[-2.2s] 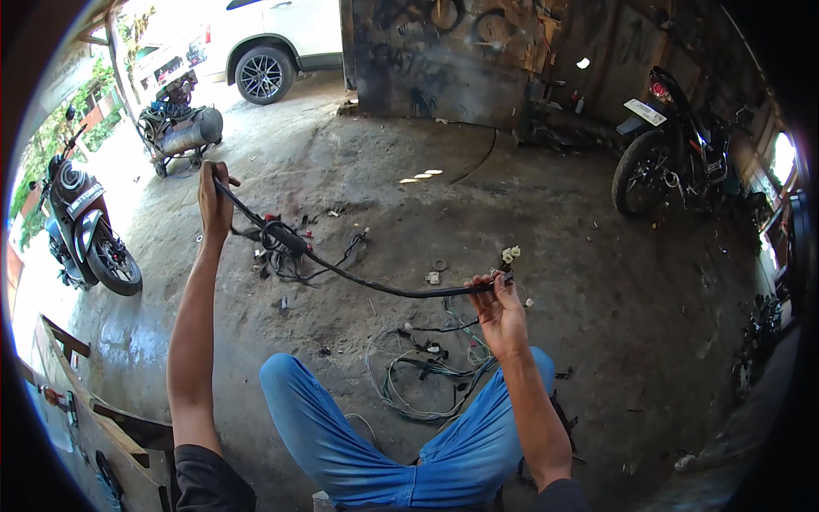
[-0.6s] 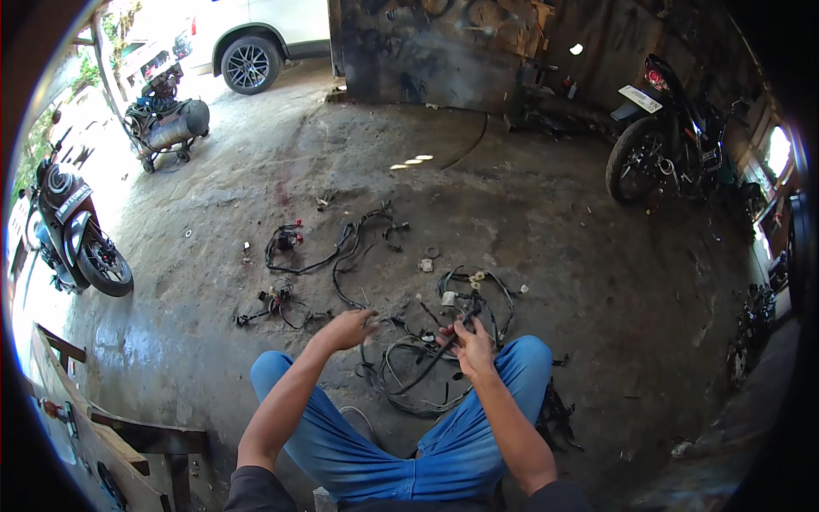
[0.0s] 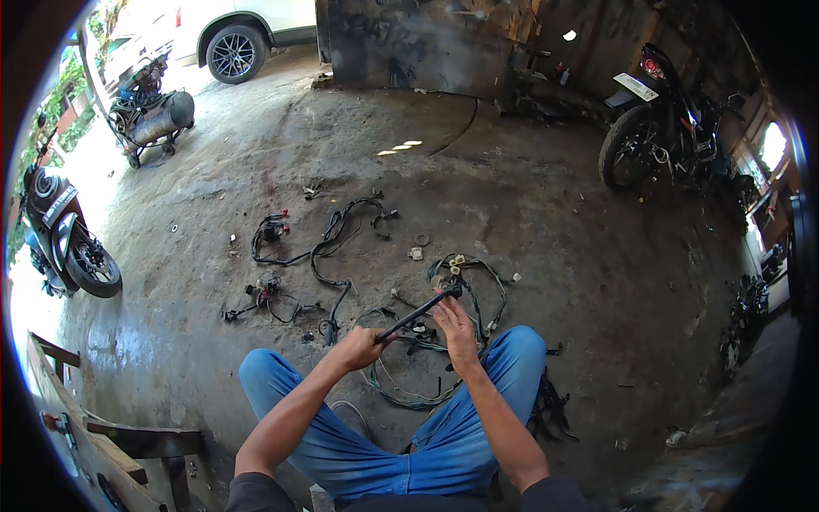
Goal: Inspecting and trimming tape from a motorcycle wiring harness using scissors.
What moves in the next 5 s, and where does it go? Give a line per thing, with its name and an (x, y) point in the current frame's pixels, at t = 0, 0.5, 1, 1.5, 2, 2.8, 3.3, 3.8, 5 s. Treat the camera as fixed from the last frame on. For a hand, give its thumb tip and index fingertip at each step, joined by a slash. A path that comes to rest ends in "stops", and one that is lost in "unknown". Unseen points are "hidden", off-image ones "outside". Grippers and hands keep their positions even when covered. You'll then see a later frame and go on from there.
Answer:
black motorcycle wiring harness: (407, 320) (419, 342) (424, 311) (425, 317) stops
left hand: (398, 338)/(382, 348) (400, 371)/(385, 377) (391, 355)/(383, 363) stops
right hand: (444, 307)/(439, 296) (467, 288)/(453, 285) (445, 276)/(453, 263) (438, 288)/(453, 268) (438, 289)/(453, 268) (437, 290)/(453, 271) (436, 292)/(450, 270) (433, 296)/(443, 272) (432, 296)/(442, 272)

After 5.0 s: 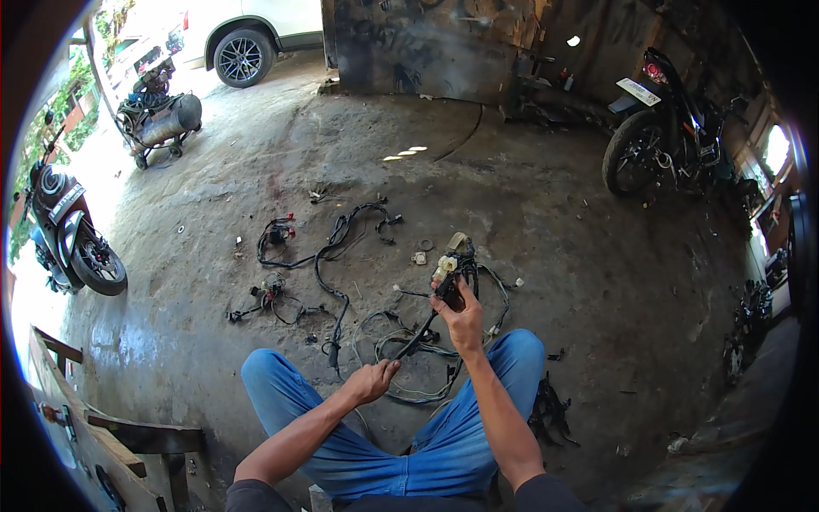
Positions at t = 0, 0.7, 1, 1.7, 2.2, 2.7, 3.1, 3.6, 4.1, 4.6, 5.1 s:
black motorcycle wiring harness: (426, 321) (427, 320) (415, 321) (379, 316) (383, 299) (383, 298) (383, 302) (421, 281) (432, 296) (443, 305) (400, 300)
left hand: (396, 365)/(388, 371) (396, 365)/(389, 371) (402, 355)/(401, 357) (360, 329)/(365, 346) (363, 320)/(370, 333) (365, 323)/(375, 334) (371, 325)/(381, 335) (391, 344)/(389, 354) (381, 339)/(361, 351) (394, 356)/(376, 365) (381, 359)/(375, 344)
right hand: (434, 300)/(444, 275) (435, 300)/(445, 276) (412, 315)/(419, 295) (410, 310)/(413, 300) (416, 314)/(412, 295) (412, 319)/(409, 298) (406, 325)/(404, 303) (468, 265)/(467, 244) (473, 274)/(472, 258) (473, 275)/(473, 258) (418, 317)/(420, 290)

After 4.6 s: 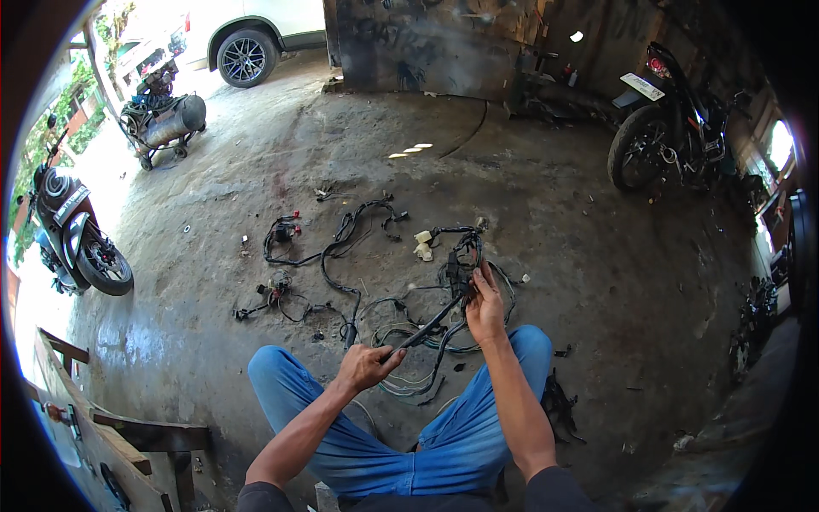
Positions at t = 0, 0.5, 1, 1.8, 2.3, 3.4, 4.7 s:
black motorcycle wiring harness: (450, 301) (408, 296) (388, 302) (366, 298) (368, 299) (357, 301) (362, 305)
left hand: (401, 353)/(383, 361) (389, 355)/(382, 341) (376, 315)/(373, 299) (355, 297)/(375, 299) (359, 300)/(379, 301) (357, 302)/(368, 302) (349, 302)/(376, 301)
right hand: (480, 271)/(480, 254) (425, 313)/(427, 286) (408, 344)/(403, 315) (539, 478)/(542, 474) (527, 478)/(530, 474) (522, 420)/(527, 415) (571, 380)/(562, 400)

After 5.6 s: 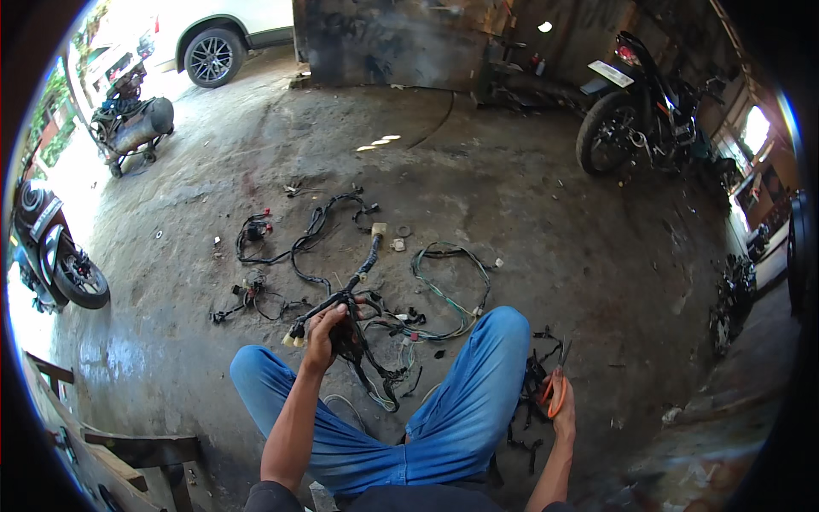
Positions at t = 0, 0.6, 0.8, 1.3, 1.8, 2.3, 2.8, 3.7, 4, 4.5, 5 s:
black motorcycle wiring harness: (346, 305) (393, 314) (386, 306) (374, 313) (353, 307) (369, 316) (377, 329) (379, 327) (377, 327) stops
orange-handled scissors: (557, 385) (483, 378) (436, 368) (446, 330) (589, 316) (577, 406) (420, 403) (415, 398) stops
left hand: (343, 306)/(361, 300) (399, 324)/(407, 321) (402, 312)/(406, 312) (386, 318)/(393, 315) (332, 297)/(369, 318) (345, 304)/(384, 331) (355, 318)/(386, 341) (361, 319)/(390, 339) (358, 318)/(388, 342) (351, 319)/(385, 334) (350, 318)/(384, 338)
right hand: (560, 374)/(550, 388) (505, 362)/(478, 382) (450, 355)/(433, 384) (413, 336)/(430, 331) (570, 303)/(575, 300) (575, 394)/(575, 400) (427, 398)/(417, 421) (415, 396)/(405, 413) (415, 397)/(403, 413) (421, 391)/(413, 415) (424, 390)/(417, 421)

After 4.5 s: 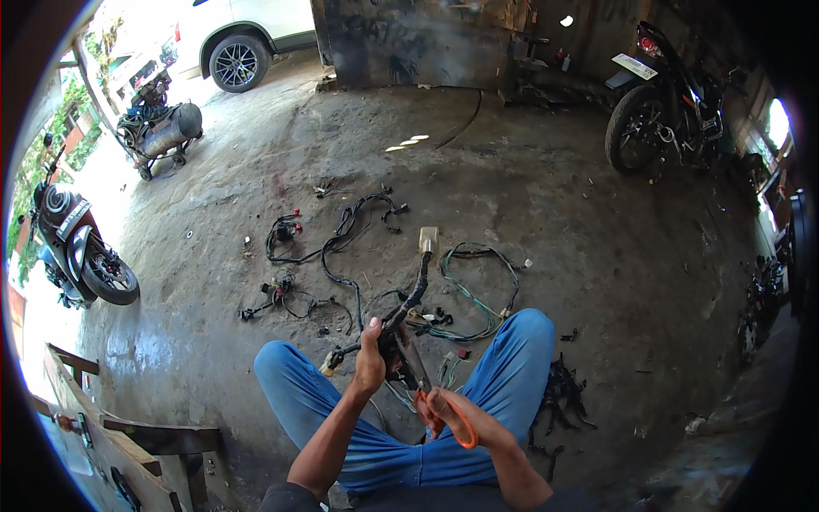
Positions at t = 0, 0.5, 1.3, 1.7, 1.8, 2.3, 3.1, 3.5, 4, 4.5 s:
black motorcycle wiring harness: (390, 328) (389, 328) (395, 329) (401, 327) (405, 328) (416, 331) (414, 328) (420, 325) (437, 351) (397, 322)
orange-handled scissors: (431, 394) (432, 397) (435, 399) (436, 397) (444, 395) (447, 392) (443, 385) (447, 382) (457, 368) (537, 364)
left hand: (369, 318)/(404, 334) (367, 317)/(402, 337) (375, 319)/(405, 344) (386, 321)/(414, 344) (390, 322)/(414, 347) (401, 326)/(414, 349) (400, 320)/(409, 341) (402, 315)/(398, 340) (427, 332)/(418, 355) (420, 325)/(396, 343)
right hand: (435, 392)/(427, 415) (437, 391)/(431, 421) (442, 392)/(433, 424) (450, 384)/(435, 419) (455, 379)/(441, 420) (452, 388)/(445, 413) (417, 388)/(444, 376) (439, 379)/(444, 401) (453, 367)/(445, 389) (538, 344)/(521, 346)

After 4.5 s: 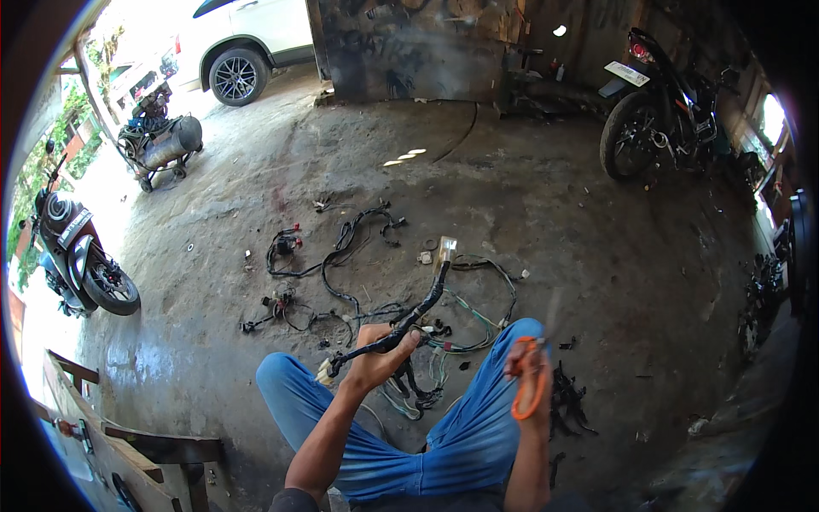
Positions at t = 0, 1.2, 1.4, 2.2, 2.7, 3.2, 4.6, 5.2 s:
black motorcycle wiring harness: (397, 333) (392, 325) (391, 324) (403, 340) (417, 347) (418, 347) (418, 326) (420, 333)
orange-handled scissors: (535, 371) (449, 337) (449, 361) (476, 361) stops
left hand: (419, 335)/(396, 353) (365, 317)/(402, 332) (357, 313)/(402, 333) (382, 328)/(419, 340) (421, 366)/(425, 339) (411, 356)/(423, 351) (394, 319)/(429, 307) (413, 332)/(411, 347)
right hand: (534, 352)/(518, 354) (449, 333)/(467, 337) (447, 351)/(468, 354) (413, 348)/(422, 337) (422, 351)/(426, 344) (426, 349)/(430, 342) (451, 352)/(461, 342) (432, 333)/(413, 333)

